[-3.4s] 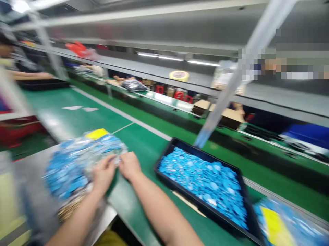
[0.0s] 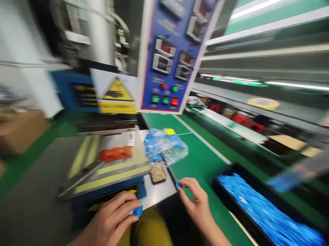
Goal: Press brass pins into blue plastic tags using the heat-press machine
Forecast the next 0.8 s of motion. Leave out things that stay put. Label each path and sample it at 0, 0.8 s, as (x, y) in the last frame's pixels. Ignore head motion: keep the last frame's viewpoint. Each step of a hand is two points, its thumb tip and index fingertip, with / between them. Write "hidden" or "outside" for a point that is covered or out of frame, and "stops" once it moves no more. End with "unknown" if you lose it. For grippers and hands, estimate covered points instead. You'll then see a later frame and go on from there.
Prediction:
right hand: (179, 189)/(176, 185) (116, 151)/(113, 153)

